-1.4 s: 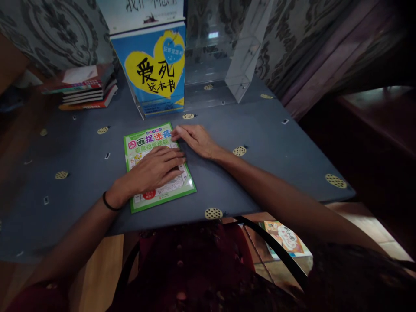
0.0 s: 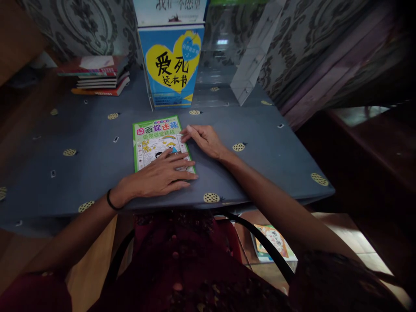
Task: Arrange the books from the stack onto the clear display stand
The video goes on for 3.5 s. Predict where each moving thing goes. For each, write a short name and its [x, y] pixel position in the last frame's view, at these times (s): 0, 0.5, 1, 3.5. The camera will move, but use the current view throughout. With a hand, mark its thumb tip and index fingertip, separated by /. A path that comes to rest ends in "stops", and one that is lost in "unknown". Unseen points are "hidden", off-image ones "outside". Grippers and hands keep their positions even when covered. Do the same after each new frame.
green-bordered puzzle book: [162, 151] [162, 151] [162, 151] [173, 139]
left hand: [189, 184]/[197, 177] [182, 185]/[190, 178] [129, 206]/[141, 192] [152, 124]/[150, 119]
right hand: [187, 126]/[181, 143] [185, 131]/[182, 145] [142, 213]/[137, 190] [201, 135]/[193, 136]

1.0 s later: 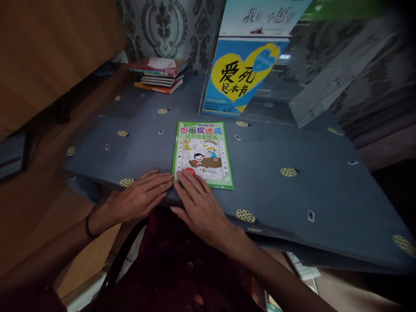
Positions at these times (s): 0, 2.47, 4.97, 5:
green-bordered puzzle book: [202, 153] [221, 144] outside outside
left hand: [163, 193]/[177, 184] [212, 123]/[202, 119] unknown
right hand: [172, 204]/[172, 181] [260, 146]/[243, 146] outside outside

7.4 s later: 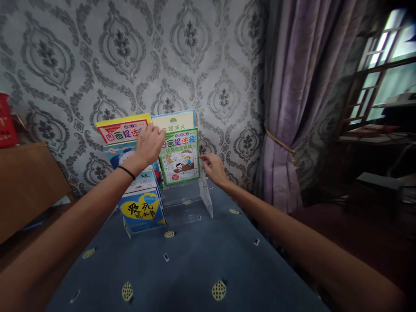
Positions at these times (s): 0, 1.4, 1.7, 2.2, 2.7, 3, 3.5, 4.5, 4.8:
green-bordered puzzle book: [179, 159] [180, 159] [180, 158] [181, 159] [182, 161] [184, 160] [191, 158] stops
brown-bordered puzzle book: [90, 201] [90, 201] [90, 201] [90, 201] [90, 201] [90, 201] [90, 201] [87, 202] [82, 207]
left hand: [157, 138]/[163, 139] [165, 147]/[169, 148] [166, 155]/[168, 158] [167, 156]/[170, 160] [168, 162]/[171, 165] [168, 167]/[172, 169] [125, 245]/[132, 244] [107, 203]/[105, 207] [101, 208]/[99, 211]
right hand: [203, 162]/[197, 159] [193, 168]/[185, 164] [193, 172]/[184, 167] [194, 172]/[185, 168] [196, 173]/[187, 170] [198, 177]/[189, 174] [185, 243]/[173, 248] [139, 287]/[125, 299] [139, 286]/[125, 298]

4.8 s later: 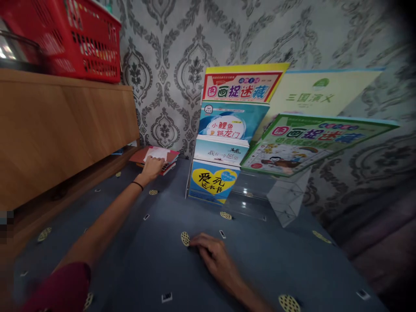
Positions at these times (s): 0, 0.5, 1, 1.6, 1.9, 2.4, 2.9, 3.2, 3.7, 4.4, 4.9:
brown-bordered puzzle book: [155, 156] [145, 186] [161, 235] [164, 242] [163, 245] [162, 241] stops
left hand: [167, 163]/[163, 164] [163, 197]/[157, 199] [175, 247]/[172, 236] [162, 229]/[163, 211] [158, 241]/[161, 228] [125, 266]/[131, 248] [119, 266]/[130, 255] [119, 262]/[129, 253] [120, 258]/[130, 249] [131, 227]/[132, 231] [137, 212]/[141, 215]
right hand: [199, 246]/[186, 247] [199, 245]/[186, 249] [194, 244]/[186, 235] [182, 234]/[180, 220] [183, 240]/[182, 226] [114, 263]/[111, 244] [109, 263]/[109, 244] [111, 255]/[112, 239] [124, 234]/[126, 221] [137, 221]/[138, 209] [138, 221]/[141, 208]

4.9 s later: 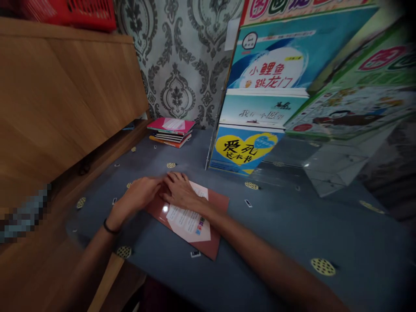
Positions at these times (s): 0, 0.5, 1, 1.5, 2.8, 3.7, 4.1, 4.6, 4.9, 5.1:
left hand: [159, 185]/[163, 188] [172, 183]/[178, 180] [180, 186]/[186, 180] [181, 189]/[195, 183] [196, 205]/[220, 197] [202, 204]/[227, 200] [205, 204]/[228, 202] [199, 212]/[227, 209] [200, 215]/[228, 214] [202, 215]/[228, 214]
right hand: [161, 194]/[162, 181] [192, 201]/[188, 189] [205, 206]/[199, 194] [213, 207]/[204, 199] [225, 209]/[216, 203] [233, 216]/[221, 205] [235, 221]/[220, 210] [232, 232]/[213, 220] [230, 242]/[211, 231] [230, 251]/[210, 240]

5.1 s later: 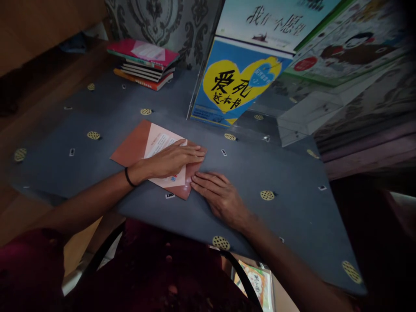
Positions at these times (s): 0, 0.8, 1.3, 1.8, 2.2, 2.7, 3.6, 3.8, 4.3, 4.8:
brown-bordered puzzle book: [161, 157] [161, 157] [162, 153] [186, 145] [197, 181] [193, 183] stops
left hand: [179, 162]/[205, 160] [179, 171]/[191, 161] [164, 183]/[169, 167] unknown
right hand: [203, 189]/[185, 183] [184, 204]/[180, 188] [190, 192]/[182, 180] [229, 166]/[227, 141] [223, 164]/[213, 157] [206, 167]/[197, 161] [161, 158]/[165, 138] [166, 158]/[170, 138] [210, 155]/[205, 142] [221, 149]/[211, 137]

